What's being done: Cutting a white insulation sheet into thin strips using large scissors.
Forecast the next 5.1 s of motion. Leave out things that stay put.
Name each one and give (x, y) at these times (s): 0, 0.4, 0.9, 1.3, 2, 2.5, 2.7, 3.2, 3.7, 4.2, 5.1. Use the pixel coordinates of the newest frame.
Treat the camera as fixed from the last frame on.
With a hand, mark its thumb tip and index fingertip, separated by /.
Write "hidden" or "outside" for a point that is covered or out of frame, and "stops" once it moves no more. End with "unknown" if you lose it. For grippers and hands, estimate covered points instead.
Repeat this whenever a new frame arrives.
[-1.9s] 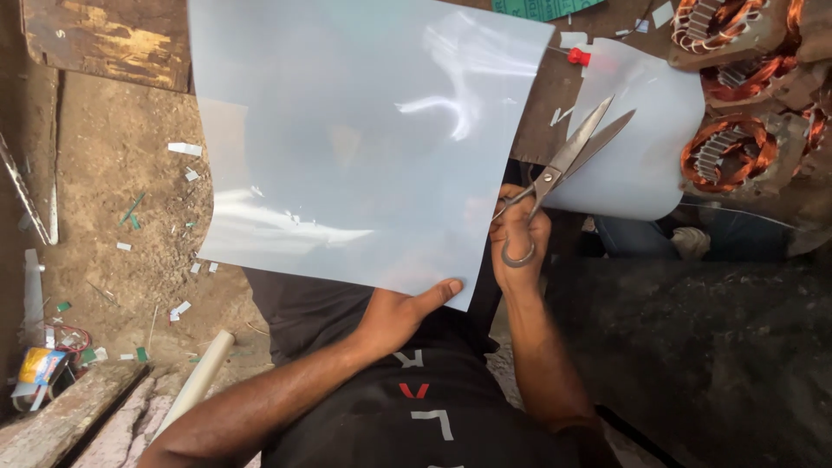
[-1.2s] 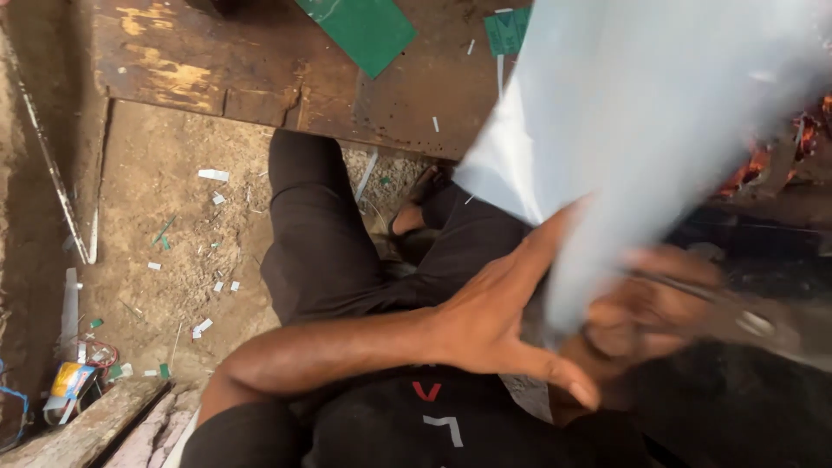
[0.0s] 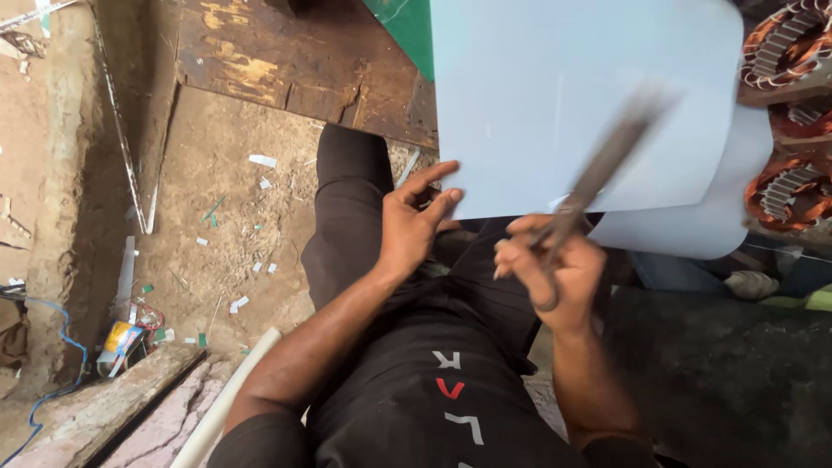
large metal scissors: (575, 208) (502, 283) (479, 280) (478, 278) (477, 279) (475, 277) (478, 274) (480, 272) (478, 270) (477, 258) (475, 233)
white insulation sheet: (578, 97) (593, 100) (592, 128) (589, 135) (589, 136) (591, 140) (592, 143) (591, 145) (583, 138) (582, 135) (580, 125)
left hand: (458, 194)/(455, 166) (467, 199)/(470, 173) (470, 215)/(474, 178) (469, 219)/(472, 180) (470, 222)/(474, 175) (467, 218)/(470, 169) (471, 217)/(471, 162) (474, 229)/(471, 168) (464, 201)/(458, 139) (464, 205)/(456, 140) (461, 180)/(455, 122)
right hand: (513, 246)/(519, 227) (480, 329)/(488, 335) (459, 327)/(467, 315) (455, 324)/(467, 314) (454, 322)/(468, 318) (450, 320)/(469, 316) (454, 318)/(471, 313) (455, 310)/(472, 305) (453, 316)/(470, 311) (451, 304)/(469, 302) (450, 282)/(466, 282)

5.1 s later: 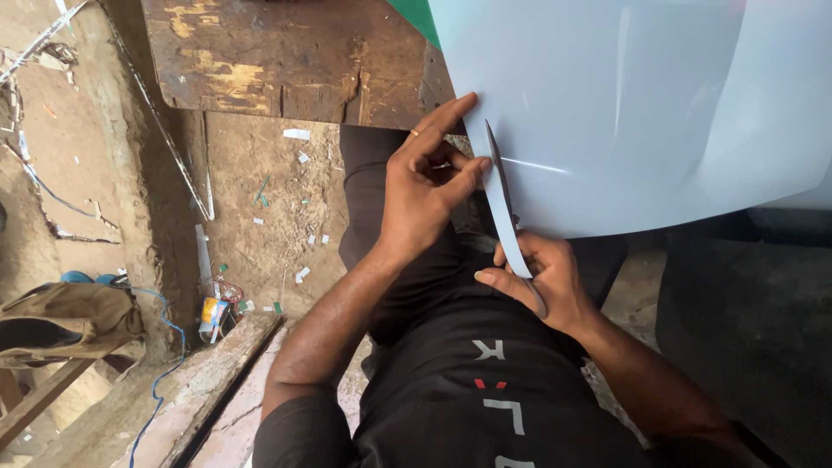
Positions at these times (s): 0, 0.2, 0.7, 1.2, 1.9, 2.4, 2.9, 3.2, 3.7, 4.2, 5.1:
large metal scissors: (508, 218) (509, 216) (503, 197) (498, 176) (493, 149) (485, 128) (483, 113) (483, 110) (478, 92) (472, 60) outside
white insulation sheet: (630, 85) (628, 80) (629, 59) (638, 58) (640, 40) (641, 38) (642, 41) (645, 42) (645, 44) (642, 32) (630, 22)
thin white insulation strip: (499, 212) (495, 199) (490, 185) (486, 169) (483, 155) (482, 152) (474, 130) (474, 128) (470, 116) (471, 95) (463, 51)
left hand: (485, 167)/(471, 101) (485, 167)/(471, 100) (484, 167)/(467, 98) (476, 133)/(456, 62) (469, 122)/(447, 39) (457, 81)/outside (458, 84)/outside (458, 74)/outside (445, 51)/outside (446, 33)/outside outside
right hand: (484, 276)/(502, 272) (482, 276)/(502, 276) (477, 266)/(499, 267) (472, 245)/(490, 245) (463, 223)/(478, 221) (455, 202)/(466, 186) (451, 187)/(459, 167) (449, 187)/(455, 149) (444, 169)/(455, 162) (439, 147)/(458, 155) (432, 109)/(455, 118)

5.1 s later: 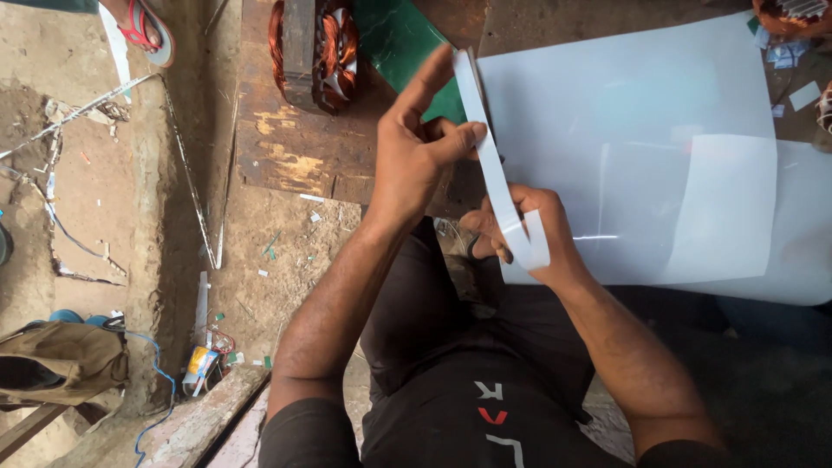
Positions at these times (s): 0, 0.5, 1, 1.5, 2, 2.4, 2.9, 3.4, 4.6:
large metal scissors: (494, 140) (692, 136) (640, 137) (577, 277) (541, 316) (537, 311) (538, 308) (542, 301) (546, 293)
thin white insulation strip: (497, 185) (636, 143) (525, 141) (532, 163) (534, 165) (536, 167) (534, 162) (537, 164) (544, 184)
left hand: (476, 128)/(448, 46) (506, 183)/(504, 169) (526, 234)/(525, 210) (535, 275)/(540, 236) (539, 259)/(543, 216) (541, 258)/(545, 216) (542, 256)/(545, 211) (542, 268)/(546, 218) (546, 249)/(549, 192)
right hand: (466, 220)/(482, 227) (558, 158)/(576, 147) (570, 179)/(585, 158) (545, 318)/(549, 316) (518, 369)/(524, 354) (510, 361)/(522, 349) (511, 352)/(527, 353) (515, 344)/(530, 345) (513, 338)/(532, 340)

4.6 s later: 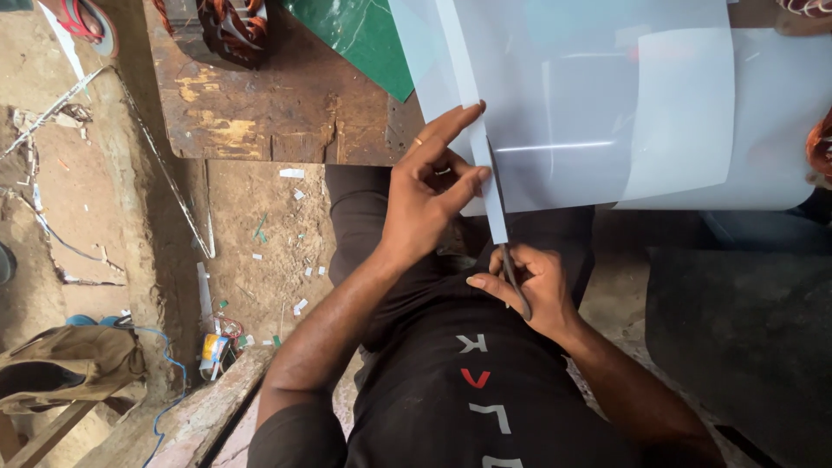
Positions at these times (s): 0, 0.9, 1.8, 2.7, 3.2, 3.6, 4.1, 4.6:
large metal scissors: (503, 227) (506, 212) (505, 206) (504, 199) (518, 197) (513, 276) (565, 292) (751, 196)
white insulation sheet: (566, 85) (566, 85) (566, 85) (566, 85) (554, 78) (567, 94) (561, 105) (558, 102)
thin white insulation strip: (471, 104) (483, 117) (462, 145) (265, 70) stops
left hand: (484, 178)/(474, 112) (496, 220)/(476, 124) (476, 217)/(439, 100) (340, 100)/(345, 72) (471, 221)/(452, 226) (468, 227)/(471, 209) (459, 235)/(462, 186) (453, 238)/(454, 190)
right hand: (474, 279)/(495, 279) (483, 268)/(495, 254) (477, 267)/(490, 246) (474, 253)/(487, 248) (478, 250)/(489, 242) (496, 325)/(510, 317) (518, 319)/(531, 310) (661, 205)/(674, 206)

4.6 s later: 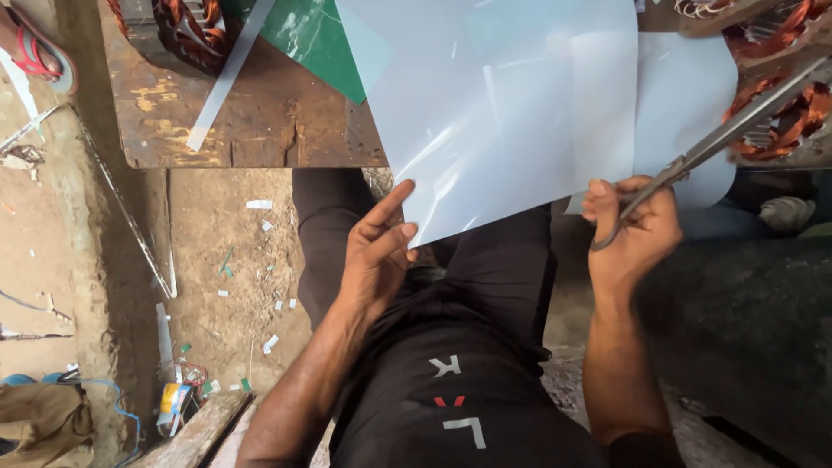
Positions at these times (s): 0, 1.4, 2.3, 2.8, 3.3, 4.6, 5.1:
large metal scissors: (679, 166) (747, 242) (477, 270) (473, 271) (472, 270) (468, 250) (468, 249)
white insulation sheet: (501, 97) (525, 55) (538, 81) (542, 88) (537, 84) (538, 76) (541, 78)
left hand: (412, 230)/(411, 186) (446, 192)/(442, 168) (449, 217)/(447, 180) (448, 220)/(442, 175) (448, 219)/(441, 174) (446, 203)/(434, 150) (452, 212)/(435, 155)
right hand: (603, 183)/(615, 185) (613, 189)/(664, 159) (467, 335)/(474, 309) (460, 330)/(472, 310) (458, 322)/(472, 311) (450, 304)/(469, 301) (451, 301)/(467, 299)

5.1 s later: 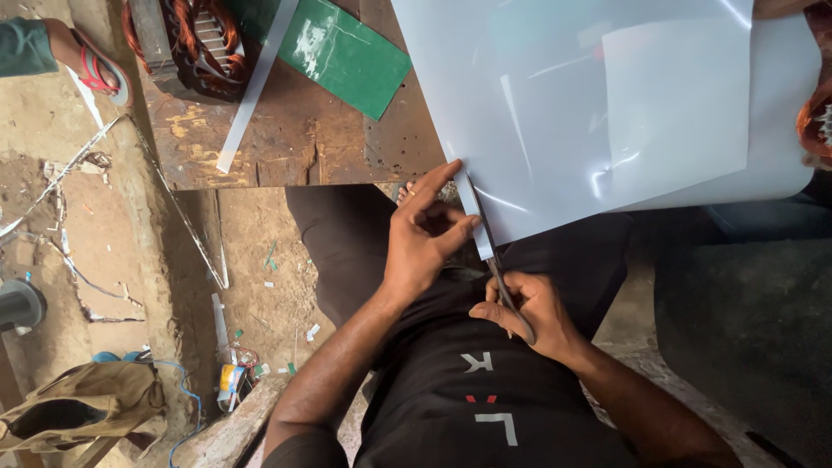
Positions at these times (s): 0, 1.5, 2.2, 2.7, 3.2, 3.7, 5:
large metal scissors: (494, 257) (488, 248) (487, 234) (487, 231) (484, 215) (483, 216) (471, 191)
white insulation sheet: (572, 85) (586, 106) (589, 115) (590, 111) (591, 115) (594, 109) (591, 101)
thin white insulation strip: (476, 218) (479, 232) (479, 221) (477, 219) (477, 211) (473, 204) (469, 183)
left hand: (475, 224)/(459, 165) (458, 184)/(442, 116) (469, 195)/(449, 129) (460, 172)/(439, 108) (458, 174)/(436, 103) (451, 145)/(429, 76) (442, 130)/(421, 67)
right hand: (475, 311)/(492, 308) (465, 301)/(484, 301) (466, 289)/(490, 293) (463, 285)/(486, 294) (462, 270)/(481, 276) (458, 277)/(484, 283) (447, 252)/(475, 257)

